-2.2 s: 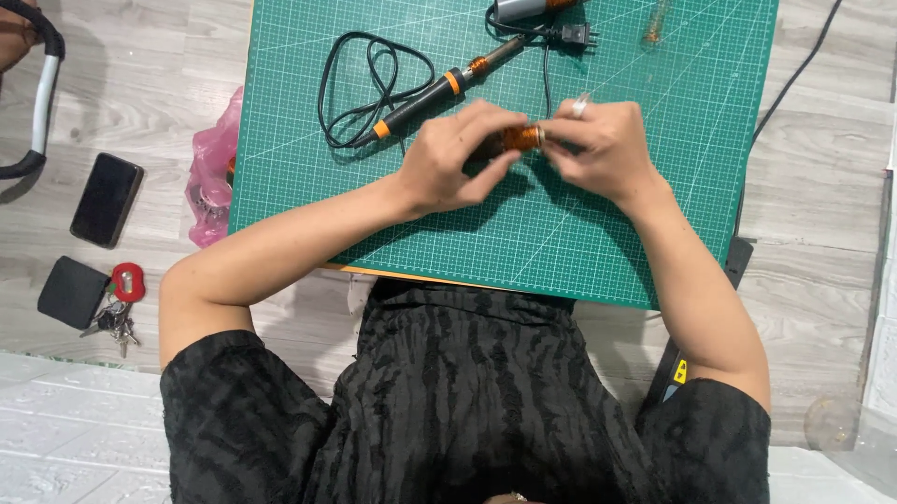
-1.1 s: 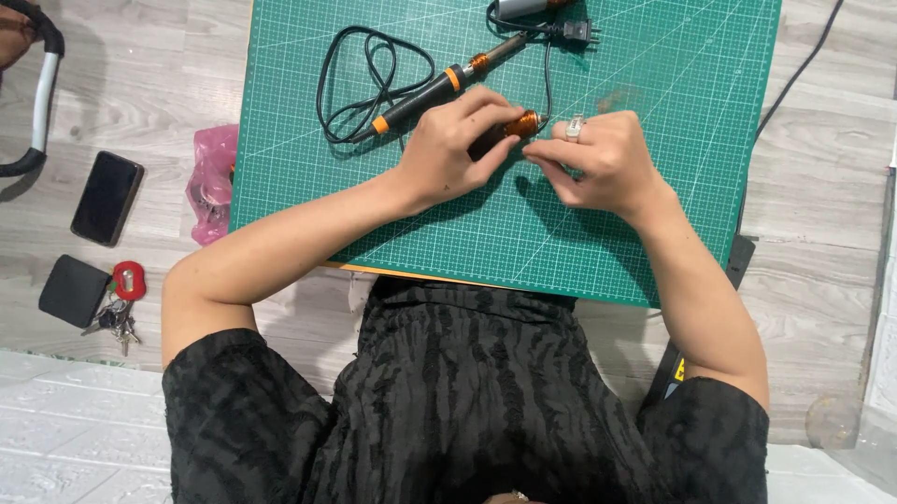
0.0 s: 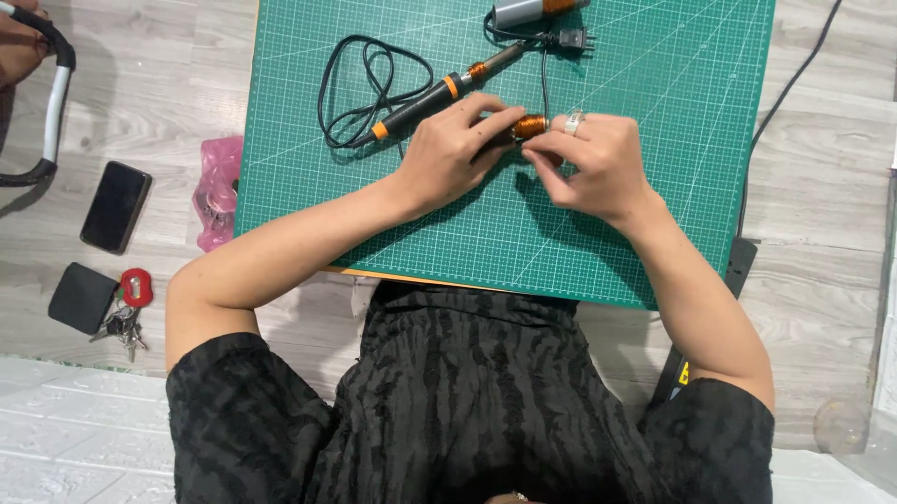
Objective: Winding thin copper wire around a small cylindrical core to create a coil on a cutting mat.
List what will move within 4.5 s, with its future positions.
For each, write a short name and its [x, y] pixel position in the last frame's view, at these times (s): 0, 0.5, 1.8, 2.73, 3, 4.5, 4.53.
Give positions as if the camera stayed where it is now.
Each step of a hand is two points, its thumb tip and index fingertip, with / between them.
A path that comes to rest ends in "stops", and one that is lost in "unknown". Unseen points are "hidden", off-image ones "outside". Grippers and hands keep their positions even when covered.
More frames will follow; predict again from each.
dark cylindrical core with copper coil: [510, 133] [525, 150] [509, 136] [448, 57] [480, 79] [499, 117] [501, 119]
thin copper wire strand: [566, 119] [565, 153] [562, 111] [544, 86] [543, 100] [561, 141] [561, 141]
left hand: [506, 144]/[521, 108] [516, 154]/[540, 126] [512, 148]/[525, 114] [452, 64]/[464, 26] [482, 97]/[499, 51] [499, 130]/[524, 102] [499, 133]/[524, 103]
right hand: [531, 146]/[534, 150] [548, 120]/[549, 119] [568, 112]/[560, 91] [583, 104]/[556, 91] [585, 122]/[542, 101] [576, 133]/[570, 139] [575, 133]/[569, 137]

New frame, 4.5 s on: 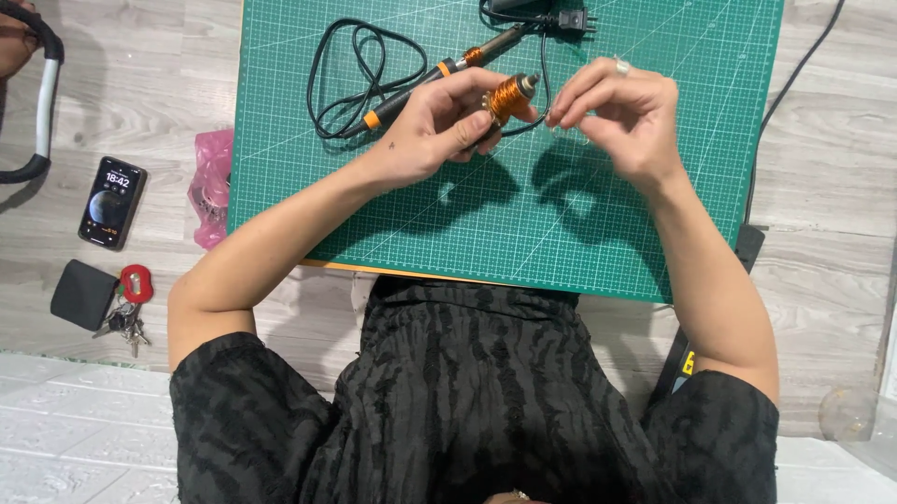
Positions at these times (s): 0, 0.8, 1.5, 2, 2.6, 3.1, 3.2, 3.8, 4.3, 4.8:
dark cylindrical core with copper coil: [496, 109] [491, 99] [498, 111] [486, 92] [488, 97] [483, 90] [481, 88] [483, 99] [498, 119] [472, 78]
thin copper wire strand: [562, 130] [544, 110] [555, 120] [555, 114] [567, 106] [563, 99] [569, 88] [569, 72] [567, 97] [555, 98]
left hand: [494, 124]/[521, 92] [489, 109]/[514, 80] [495, 127]/[522, 93] [483, 101]/[513, 73] [486, 109]/[512, 78] [481, 99]/[509, 71] [480, 97]/[508, 72] [482, 113]/[510, 76] [495, 136]/[523, 101] [466, 78]/[497, 53]
right hand: [576, 121]/[570, 126] [550, 113]/[546, 117] [557, 108]/[550, 109] [557, 110]/[558, 117] [600, 58]/[550, 99] [559, 105]/[564, 87] [572, 85]/[575, 90] [605, 58]/[567, 55] [587, 89]/[573, 63] [568, 108]/[577, 88]

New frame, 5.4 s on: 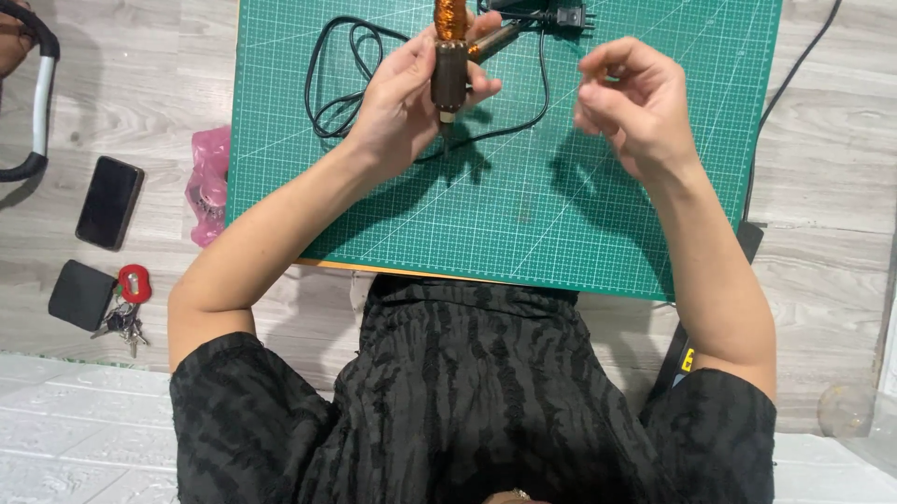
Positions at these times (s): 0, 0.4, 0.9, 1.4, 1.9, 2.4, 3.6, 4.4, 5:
dark cylindrical core with copper coil: [450, 64] [446, 61] [424, 46] [413, 41] [416, 40] [422, 49] [405, 30] [486, 105] [480, 107]
thin copper wire strand: [577, 92] [609, 52] [564, 119] [570, 98] [573, 86] [584, 59] [627, 36] [667, 24] [664, 78]
left hand: [432, 42]/[476, 13] [428, 32]/[471, 13] [409, 19]/[457, 3] [388, 6]/[433, 5] [393, 11]/[438, 5] [410, 20]/[447, 13] outside [495, 118]/[507, 79] [492, 114]/[494, 72]
right hand: [584, 93]/[585, 66] [621, 56]/[618, 42] [575, 129]/[576, 113] [571, 105]/[569, 75] [557, 109]/[603, 63] [593, 64]/[587, 62] [643, 34]/[638, 35] [689, 10]/[685, 11] [708, 59]/[701, 59]

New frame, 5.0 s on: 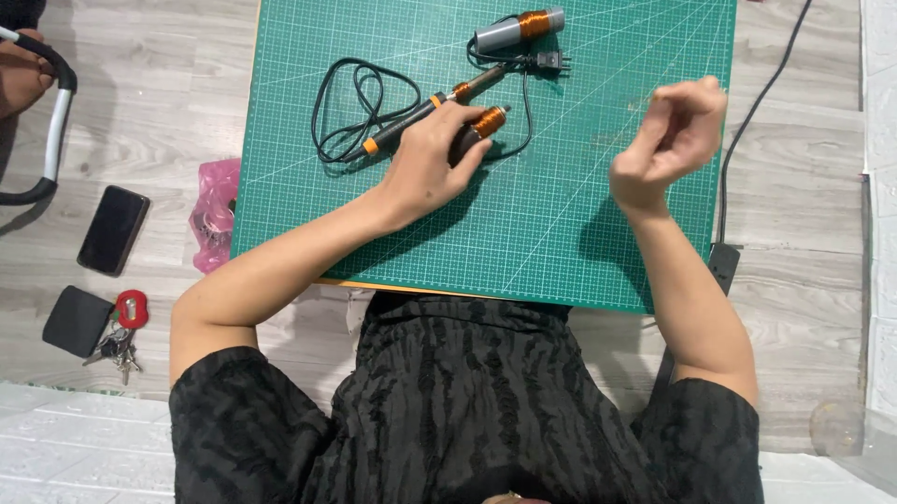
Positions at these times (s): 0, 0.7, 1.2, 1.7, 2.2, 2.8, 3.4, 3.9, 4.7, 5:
thin copper wire strand: [631, 112] [569, 126] [530, 130] [527, 149] [527, 134] [523, 131] [523, 127] [524, 141] [515, 151] [514, 153]
left hand: [482, 144]/[483, 108] [483, 133]/[482, 100] [516, 174]/[519, 128] [506, 158]/[511, 146] [503, 160]/[512, 138] [507, 156]/[512, 129] [502, 148]/[510, 119] [506, 156]/[512, 145] [508, 162]/[505, 144] [508, 163]/[503, 142]
right hand: [666, 96]/[660, 96] [584, 117]/[583, 119] [531, 130]/[529, 128] [529, 139]/[520, 135] [535, 129]/[528, 122] [545, 128]/[531, 128] [541, 134]/[531, 129] [535, 132]/[532, 131] [526, 147]/[527, 145] [519, 157]/[527, 159]

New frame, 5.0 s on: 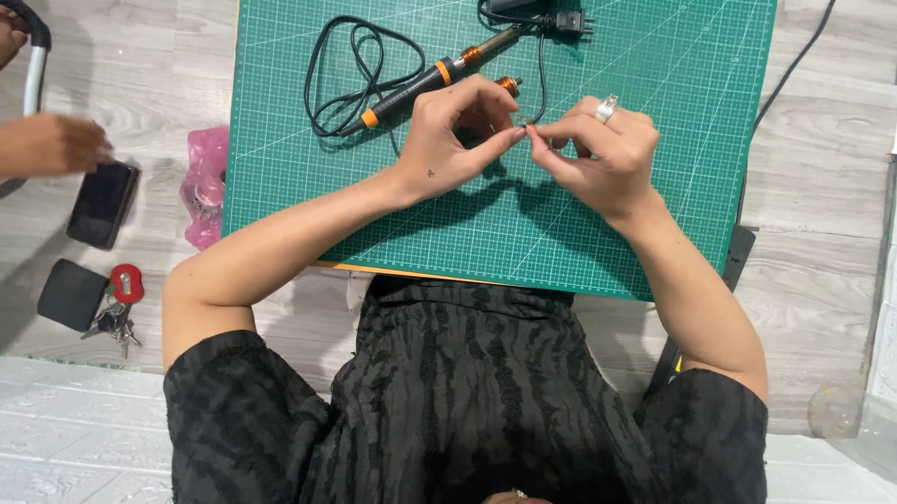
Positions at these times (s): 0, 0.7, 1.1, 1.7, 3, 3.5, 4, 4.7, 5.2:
left hand: [520, 136]/[516, 113] [507, 121]/[512, 114] [513, 123]/[508, 79] [504, 113]/[515, 78] [516, 134]/[525, 109] [514, 138]/[520, 131] [517, 129]/[519, 126] [516, 130]/[517, 128] [514, 134]/[514, 134]
right hand: [532, 129]/[541, 131] [526, 131]/[538, 132] [537, 115]/[546, 116] [530, 113]/[538, 111] [538, 113]/[535, 108] [543, 123]/[537, 126] [530, 133]/[538, 121] [537, 121]/[529, 113] [528, 140]/[534, 125]

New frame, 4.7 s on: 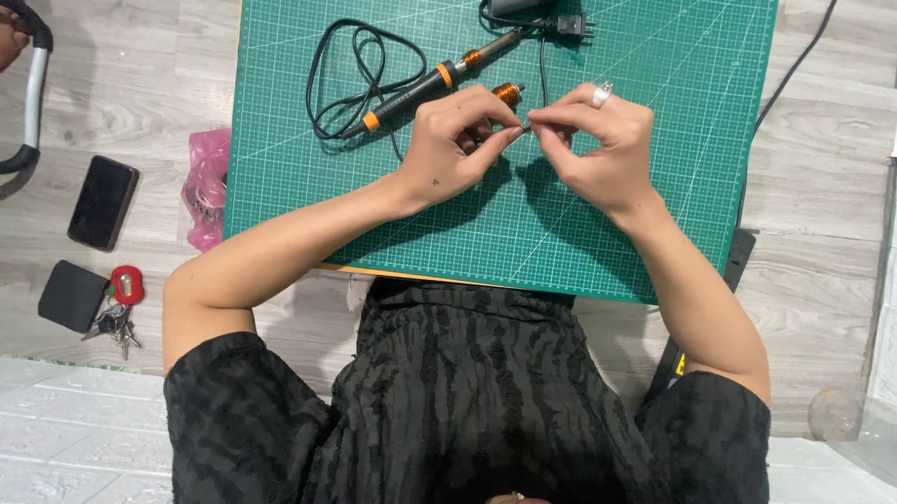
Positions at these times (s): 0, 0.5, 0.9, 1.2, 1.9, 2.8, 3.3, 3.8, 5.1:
thin copper wire strand: [528, 123] [525, 133] [524, 135] [528, 130] [538, 115] [542, 106] [528, 121] [526, 124] [530, 134]
left hand: [516, 131]/[517, 130] [514, 136]/[514, 135] [513, 134]/[513, 133] [508, 123]/[504, 117] [507, 120]/[503, 102] [506, 112]/[503, 106] [517, 128]/[516, 124] [520, 131]/[523, 122] [517, 115]/[521, 124]
right hand: [537, 122]/[529, 115] [528, 142]/[534, 126] [527, 145]/[527, 132] [534, 138]/[529, 126] [540, 122]/[544, 104] [549, 113]/[549, 101] [535, 127]/[536, 118] [523, 131]/[527, 114] [534, 123]/[528, 126]

